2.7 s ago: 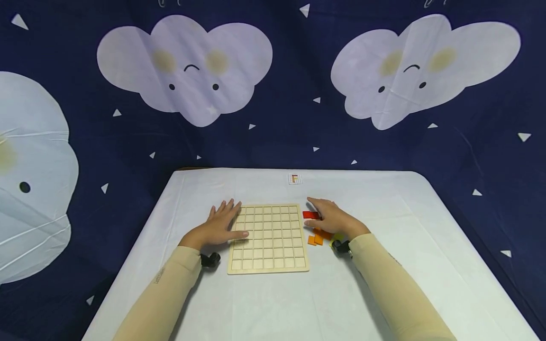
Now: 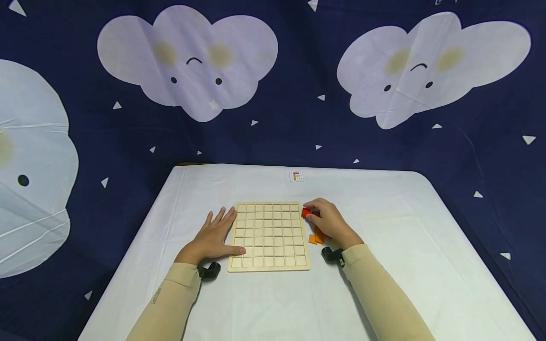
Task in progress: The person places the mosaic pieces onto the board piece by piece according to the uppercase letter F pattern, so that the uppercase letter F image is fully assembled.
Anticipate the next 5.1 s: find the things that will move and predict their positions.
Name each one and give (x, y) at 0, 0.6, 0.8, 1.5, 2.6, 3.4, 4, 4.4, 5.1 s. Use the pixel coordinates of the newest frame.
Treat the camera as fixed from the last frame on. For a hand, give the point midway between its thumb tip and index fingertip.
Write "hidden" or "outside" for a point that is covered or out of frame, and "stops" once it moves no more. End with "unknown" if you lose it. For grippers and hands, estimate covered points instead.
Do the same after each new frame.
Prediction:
red square mosaic tile: (305, 212) (300, 214) (298, 214) (286, 215) (265, 216) (258, 215) stops
right hand: (306, 211) (301, 214) (299, 215) (287, 215) (266, 217) (259, 216) stops

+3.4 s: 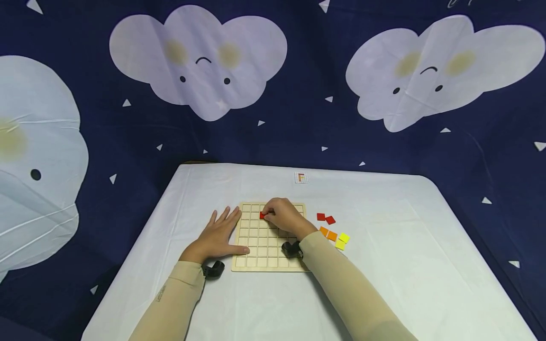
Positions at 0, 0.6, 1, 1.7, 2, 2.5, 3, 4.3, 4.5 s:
right hand: (264, 216) (264, 216) (264, 217) (266, 216) (270, 214) (280, 212) (293, 211) (321, 216) (322, 218)

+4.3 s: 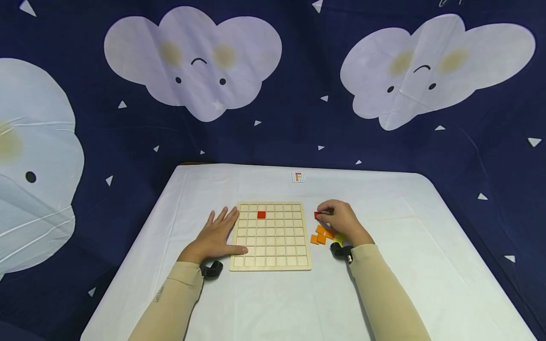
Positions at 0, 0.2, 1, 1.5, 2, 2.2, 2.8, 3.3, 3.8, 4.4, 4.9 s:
red square mosaic tile: (318, 215) (318, 215) (318, 215) (318, 215) (317, 214) (316, 214) (311, 214) (303, 209) (291, 209) (280, 211) (275, 213)
right hand: (318, 214) (319, 217) (320, 217) (319, 216) (319, 216) (318, 215) (313, 214) (304, 210) (292, 211) (281, 213) (275, 214)

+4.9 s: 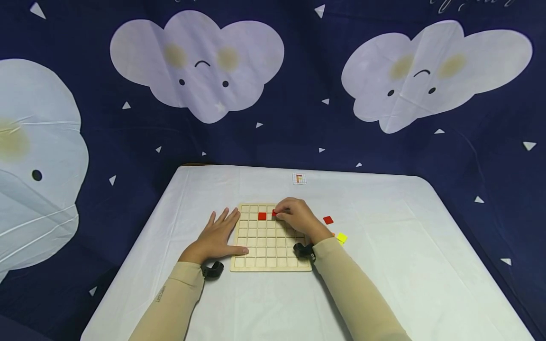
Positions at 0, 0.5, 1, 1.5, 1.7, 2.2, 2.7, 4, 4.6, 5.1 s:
right hand: (276, 215) (272, 216) (271, 217) (271, 217) (271, 216) (271, 216) (290, 212) (323, 214) (329, 221) (329, 222)

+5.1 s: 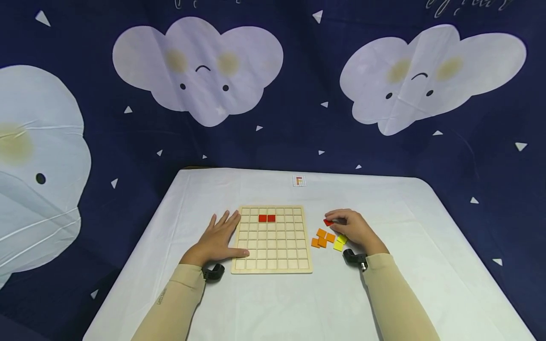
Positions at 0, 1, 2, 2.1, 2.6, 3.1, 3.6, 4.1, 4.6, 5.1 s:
red square mosaic tile: (328, 223) (327, 222) (325, 219) (324, 219) (318, 216) (310, 213) (301, 211) (294, 212) (288, 215) (281, 216)
right hand: (329, 223) (328, 223) (326, 219) (325, 219) (318, 217) (311, 215) (302, 213) (295, 212) (288, 216) (282, 218)

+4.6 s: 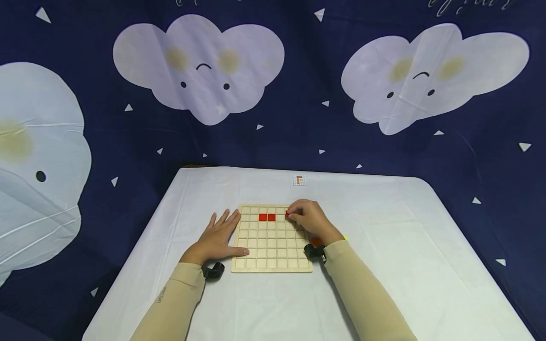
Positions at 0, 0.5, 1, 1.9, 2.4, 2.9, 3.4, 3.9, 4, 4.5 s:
right hand: (288, 216) (282, 218) (280, 219) (286, 212) (301, 213) (315, 221) (321, 239) (321, 242) stops

